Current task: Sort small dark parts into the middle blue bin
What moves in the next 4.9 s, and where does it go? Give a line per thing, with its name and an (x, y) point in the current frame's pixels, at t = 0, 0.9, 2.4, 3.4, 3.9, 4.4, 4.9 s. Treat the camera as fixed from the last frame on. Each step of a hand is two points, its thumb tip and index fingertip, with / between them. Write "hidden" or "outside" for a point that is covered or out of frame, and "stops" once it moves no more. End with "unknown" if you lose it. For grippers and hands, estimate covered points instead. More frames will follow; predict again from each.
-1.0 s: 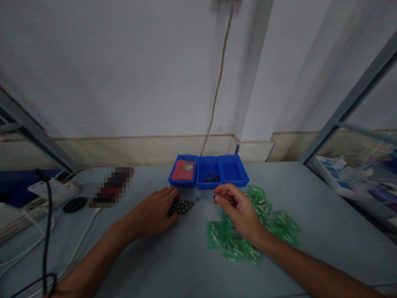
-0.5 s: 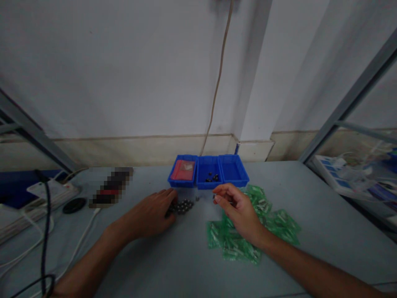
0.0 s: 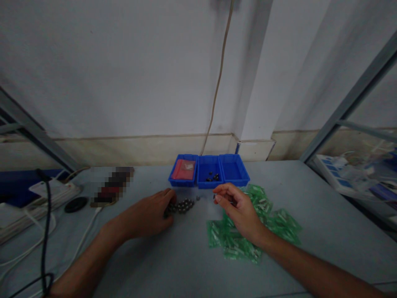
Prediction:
left hand: (167, 217)/(173, 209) (168, 214)/(172, 210) (169, 214)/(170, 210) (161, 218)/(166, 213) (163, 217)/(166, 214) (166, 214)/(168, 214) (163, 212)/(163, 212)

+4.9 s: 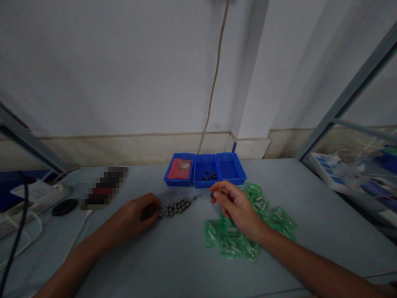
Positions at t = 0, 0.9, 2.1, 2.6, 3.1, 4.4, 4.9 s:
small dark metal part: (212, 195) (212, 194) (212, 195) (222, 192) (211, 200) hidden hidden
left hand: (158, 213)/(159, 213) (155, 218)/(161, 205) (158, 215)/(164, 202) unknown
right hand: (214, 192)/(211, 192) (214, 191)/(212, 193) (213, 194)/(211, 192) (220, 189)/(216, 189) (209, 205)/(210, 201) (221, 183)/(216, 181) (205, 208)/(194, 202)

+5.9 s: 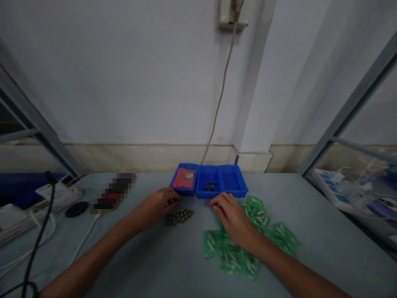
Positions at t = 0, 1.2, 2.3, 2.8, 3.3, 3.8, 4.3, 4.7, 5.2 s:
small dark metal part: (211, 206) hidden hidden (223, 199) (213, 206) (216, 203) (215, 203) (212, 207) (214, 203)
left hand: (178, 203)/(181, 205) (190, 224)/(193, 207) (190, 221)/(187, 209) stops
right hand: (215, 206)/(210, 209) (230, 186)/(230, 194) (223, 193)/(225, 207) (223, 191)/(222, 200) (212, 208)/(214, 207) (217, 200)/(213, 202) (216, 202)/(211, 201) (209, 210)/(211, 205) (215, 203)/(213, 201)

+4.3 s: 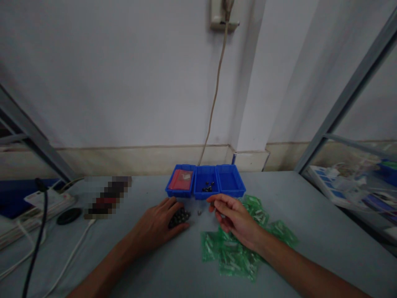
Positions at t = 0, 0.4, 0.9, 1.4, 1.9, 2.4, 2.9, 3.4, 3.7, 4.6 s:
right hand: (213, 202)/(208, 201) (206, 211)/(208, 206) (212, 204)/(211, 201) (216, 199)/(212, 197) (210, 207)/(211, 205) (214, 200)/(211, 199) (217, 197)/(213, 197) (215, 204)/(213, 202) (211, 207)/(210, 207) (218, 197)/(214, 196)

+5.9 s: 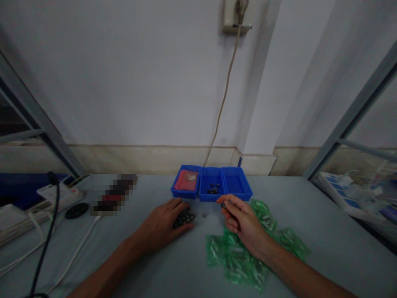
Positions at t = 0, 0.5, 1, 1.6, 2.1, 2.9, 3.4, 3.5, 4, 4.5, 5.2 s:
small dark metal part: (223, 204) (224, 203) (220, 213) (219, 208) (220, 203) (223, 201) (218, 208) (218, 207) (222, 200) (221, 201) (217, 203)
right hand: (223, 201)/(220, 203) (227, 202)/(219, 200) (219, 214)/(218, 214) (218, 211)/(215, 207) (224, 201)/(218, 202) (224, 201)/(219, 200) (217, 211)/(216, 206) (217, 210)/(216, 205) (223, 199)/(221, 199) (221, 199)/(219, 198) (219, 202)/(215, 203)

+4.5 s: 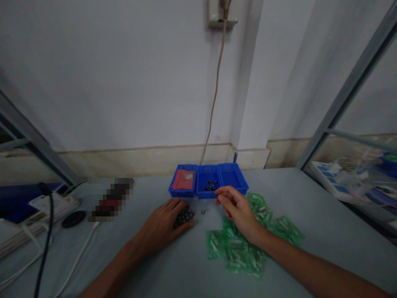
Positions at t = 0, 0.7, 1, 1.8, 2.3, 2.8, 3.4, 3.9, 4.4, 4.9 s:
small dark metal part: (218, 197) (214, 199) (216, 198) (214, 200) (214, 201) (218, 198) (218, 200) (221, 195) (217, 203) (212, 205)
right hand: (218, 195)/(216, 195) (216, 198)/(212, 199) (217, 196)/(214, 197) (215, 199)/(211, 194) (215, 199)/(213, 201) (219, 196)/(216, 195) (217, 202)/(218, 197) (223, 193)/(218, 193) (214, 206)/(215, 201) (212, 206)/(209, 202)

